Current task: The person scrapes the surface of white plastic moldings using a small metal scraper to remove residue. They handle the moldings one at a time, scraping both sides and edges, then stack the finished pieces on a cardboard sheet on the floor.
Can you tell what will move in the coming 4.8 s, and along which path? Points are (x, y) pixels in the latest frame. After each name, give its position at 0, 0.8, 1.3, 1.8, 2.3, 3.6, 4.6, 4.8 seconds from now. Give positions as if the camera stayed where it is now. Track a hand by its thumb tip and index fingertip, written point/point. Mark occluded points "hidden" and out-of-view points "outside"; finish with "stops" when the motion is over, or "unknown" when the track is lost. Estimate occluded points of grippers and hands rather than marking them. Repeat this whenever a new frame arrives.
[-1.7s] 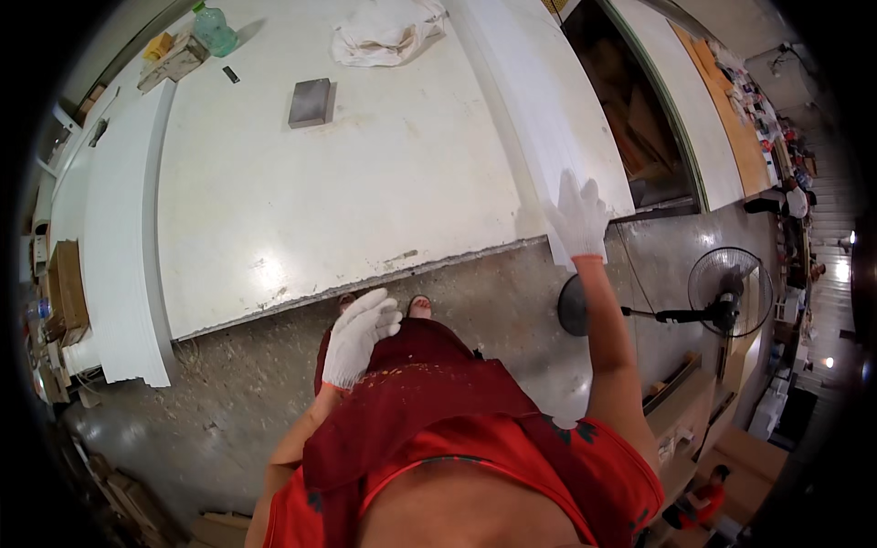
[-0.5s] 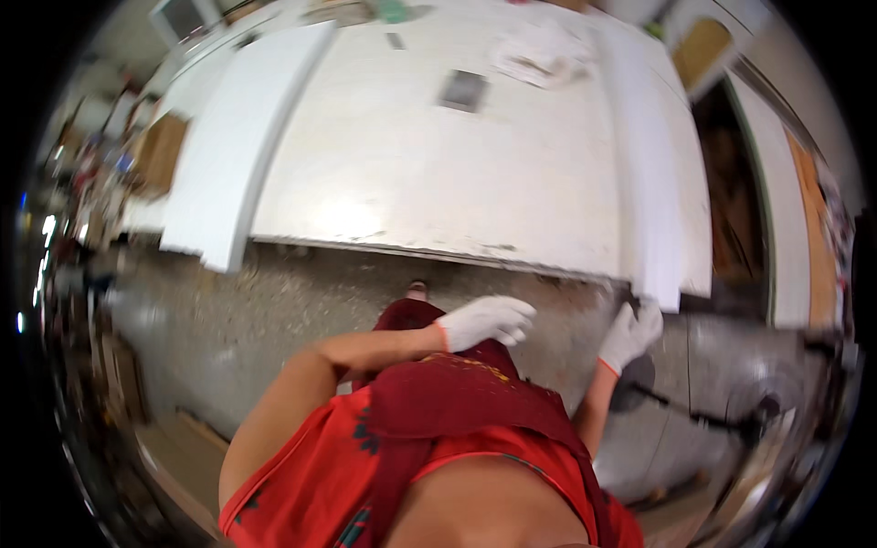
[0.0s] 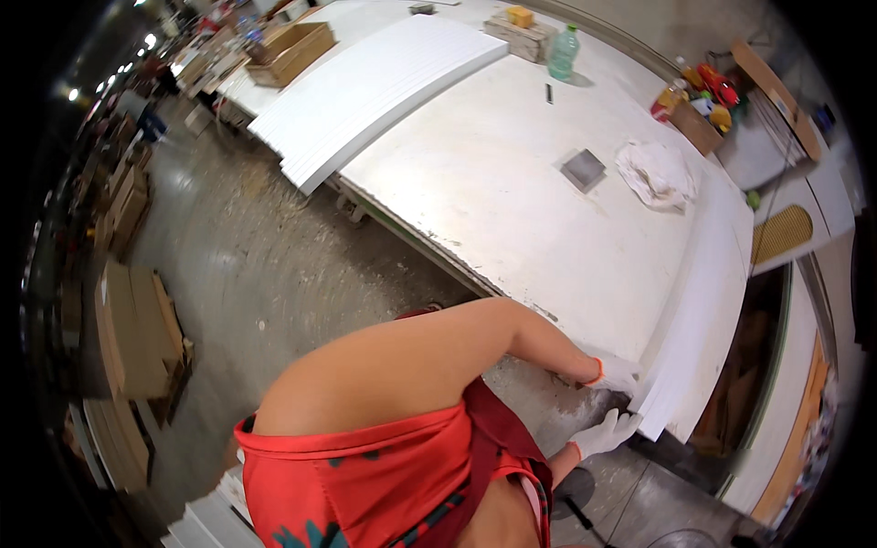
white plastic molding: (674, 308) (684, 282) (671, 297) (658, 274) (557, 248) (507, 173) (514, 168) (513, 169)
gray sanding block: (582, 170) (582, 170) (582, 170) (582, 170) (582, 170) (622, 181) (614, 191) (614, 191)
left hand: (631, 397)/(635, 381) (638, 392)/(653, 363) (632, 393)/(647, 371) (586, 360)/(600, 345) (420, 288)/(451, 267) (373, 267)/(382, 266) (373, 258)/(382, 264) (376, 254)/(385, 259)
right hand: (618, 413)/(638, 413) (616, 407)/(633, 398) (597, 396)/(608, 386) (627, 376)/(613, 353) (576, 261)/(573, 256) (579, 145)/(587, 143) (547, 94)/(548, 97) (544, 95)/(545, 98)

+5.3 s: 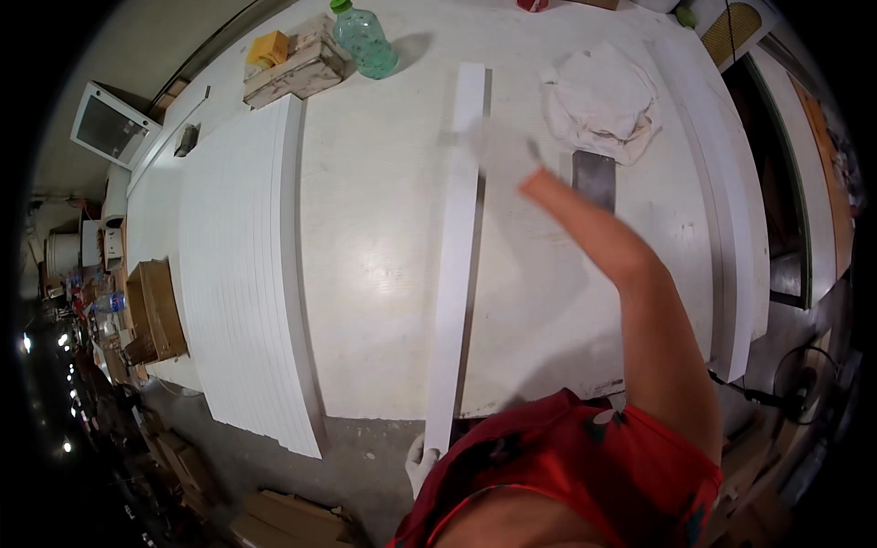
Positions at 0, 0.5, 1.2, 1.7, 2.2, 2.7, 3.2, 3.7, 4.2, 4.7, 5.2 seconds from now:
white plastic molding: (458, 253) (465, 252) (466, 244) (473, 270) (463, 304) (455, 333) (445, 347) (441, 350) (461, 320) (477, 262) (493, 248)
small metal scraper blade: (424, 88) (461, 66) (493, 49) (476, 115) (449, 221) (430, 365) (429, 392) (436, 443) (438, 317) (442, 176) (513, 24)
left hand: (431, 449)/(434, 435) (435, 453)/(433, 437) (433, 448)/(427, 432) (437, 444)/(427, 427) (425, 457)/(442, 440) (433, 438)/(445, 424) (434, 435)/(443, 418) (439, 465)/(439, 431) (444, 441)/(428, 427) (447, 451)/(432, 437) (454, 453)/(434, 441)
right hand: (468, 144)/(472, 141) (474, 71)/(481, 67) (505, 53)/(505, 48) (483, 191)/(465, 176) (479, 223)/(451, 208) (458, 365)/(438, 346) (459, 376)/(449, 365) (467, 425)/(450, 416) (432, 468)/(420, 466) (467, 170)/(460, 159) (527, 32)/(526, 25)

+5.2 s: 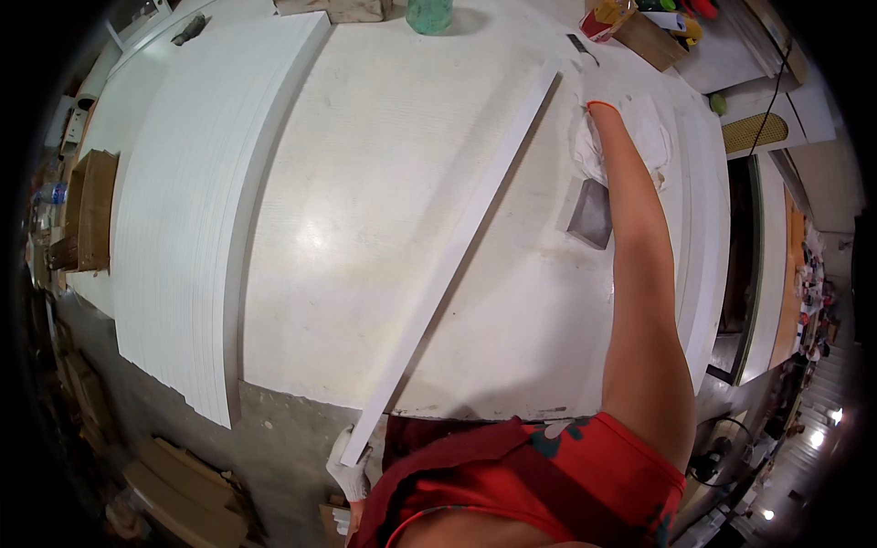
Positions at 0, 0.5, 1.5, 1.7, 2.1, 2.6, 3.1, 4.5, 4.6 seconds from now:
white plastic molding: (463, 244) (456, 260) (409, 345) (422, 315) (439, 292) (456, 251) (462, 267) (412, 341) (415, 337)
small metal scraper blade: (577, 44) (511, 152) (353, 448) (390, 384) (486, 221) (563, 89) (558, 78) (394, 347) (403, 329)
left hand: (372, 448)/(352, 430) (374, 440)/(355, 425) (366, 454)/(365, 415) (362, 438)/(357, 407) (370, 433)/(342, 414) (364, 448)/(338, 426) (366, 454)/(337, 435) (374, 439)/(366, 414) (376, 434)/(368, 412)
right hand: (583, 57)/(584, 50) (526, 167)/(517, 144) (374, 450)/(355, 445) (412, 400)/(402, 382) (370, 431)/(358, 426) (570, 104)/(575, 98) (565, 90)/(560, 80) (416, 366)/(387, 343) (373, 429)/(360, 422)

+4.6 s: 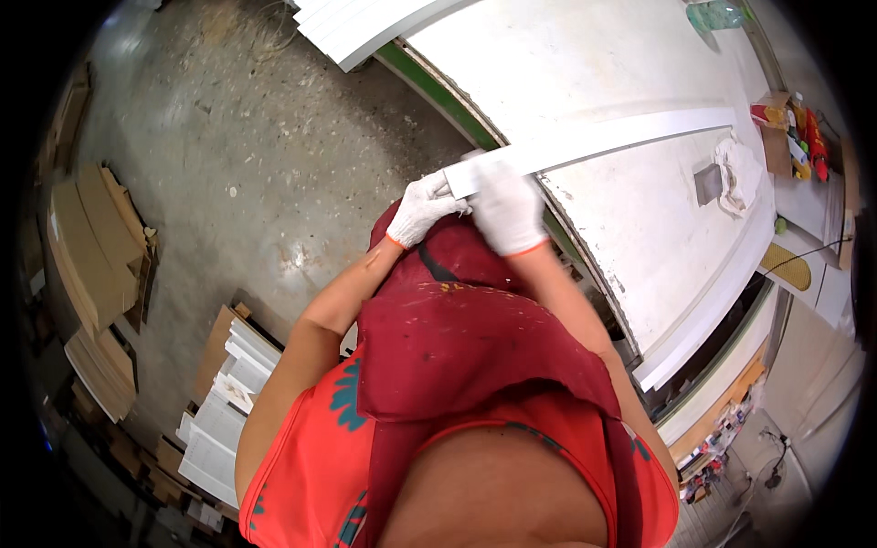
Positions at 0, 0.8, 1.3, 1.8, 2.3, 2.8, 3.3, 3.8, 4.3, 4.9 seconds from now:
white plastic molding: (603, 136) (611, 129) (601, 138) (602, 137) (594, 136) (576, 137) (586, 143) (569, 141) (573, 140) (584, 137)
small metal scraper blade: (593, 125) (667, 108) (740, 122) (742, 123) (731, 123) (717, 112) (700, 114) (722, 126) (737, 142) (732, 124)
left hand: (463, 201)/(467, 175) (447, 186)/(451, 175) (431, 196)/(423, 189) (438, 193)/(434, 186) (425, 192)/(417, 160) (416, 195)/(408, 162) (408, 195)/(385, 169) (394, 205)/(375, 176) (385, 203)/(375, 170) (400, 195)/(380, 167)
right hand: (484, 185)/(480, 168) (672, 122)/(672, 110) (740, 127)/(738, 128) (742, 127)/(742, 126) (729, 133)/(731, 133) (718, 124)/(719, 130) (708, 131)/(708, 123) (725, 142)/(725, 136) (739, 146)/(741, 144) (735, 139)/(736, 135)

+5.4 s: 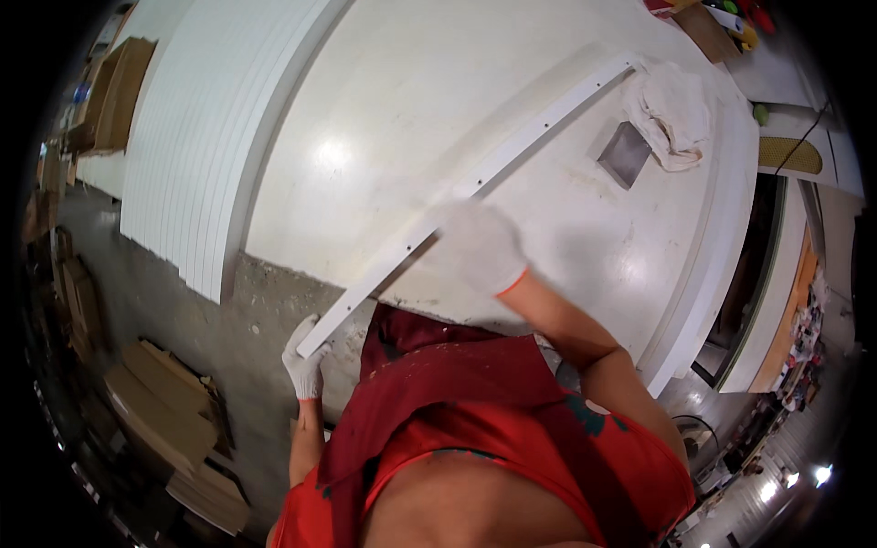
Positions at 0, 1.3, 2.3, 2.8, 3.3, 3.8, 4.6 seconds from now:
white plastic molding: (477, 182) (409, 243) (410, 244) (400, 252) (404, 253) (413, 241) (428, 222)
small metal scraper blade: hidden hidden hidden (453, 264) (381, 281) (381, 266) (404, 223)
left hand: (330, 345)/(312, 321) (329, 312)/(340, 297) (347, 313)/(341, 289) (321, 326)/(333, 299) (318, 330)/(328, 303) (320, 331)/(328, 302) (347, 324)/(320, 293)
right hand: (446, 231)/(443, 210) (320, 358)/(313, 352) (342, 326)/(339, 320) (448, 281)/(454, 259) (394, 299)/(380, 279) (390, 284)/(382, 265) (415, 245)/(404, 226)

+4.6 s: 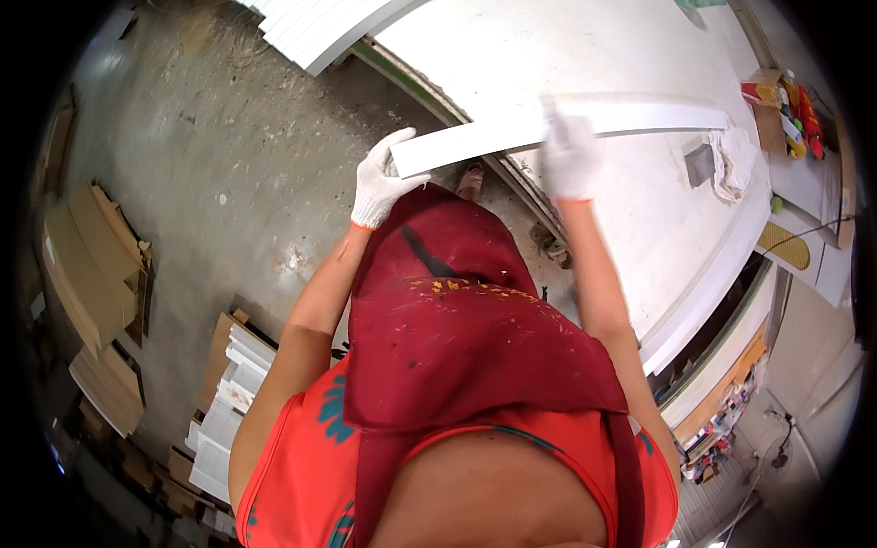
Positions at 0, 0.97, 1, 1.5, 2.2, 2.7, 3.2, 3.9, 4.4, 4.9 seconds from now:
white plastic molding: (582, 118) (596, 122) (597, 118) (605, 119) (616, 121) (616, 122) (613, 108) (636, 148) (699, 177) (699, 177)
white plastic molding: (726, 267) (726, 267) (726, 267) (726, 267) (726, 267) (726, 267) (726, 267) (726, 267) (726, 267) (700, 301)
small metal scraper blade: (551, 110) (672, 110) (675, 111) (708, 116) (723, 124) hidden hidden (606, 298) (622, 369) (607, 361)
left hand: (428, 178)/(410, 132) (415, 176)/(401, 140) (413, 177)/(399, 141) (390, 194)/(372, 142) (401, 185)/(395, 151) (403, 184)/(398, 148) (406, 171)/(406, 133) (481, 221)/(489, 187) (598, 251)/(615, 220) (638, 347)/(632, 348)
right hand: (548, 132)/(548, 111) (412, 168)/(414, 167) (424, 162)/(423, 158) (701, 124)/(700, 123) (723, 130)/(722, 129) (585, 140)/(577, 123) (598, 129)/(596, 122) (600, 307)/(603, 298) (617, 371)/(618, 368) (606, 359)/(606, 350)

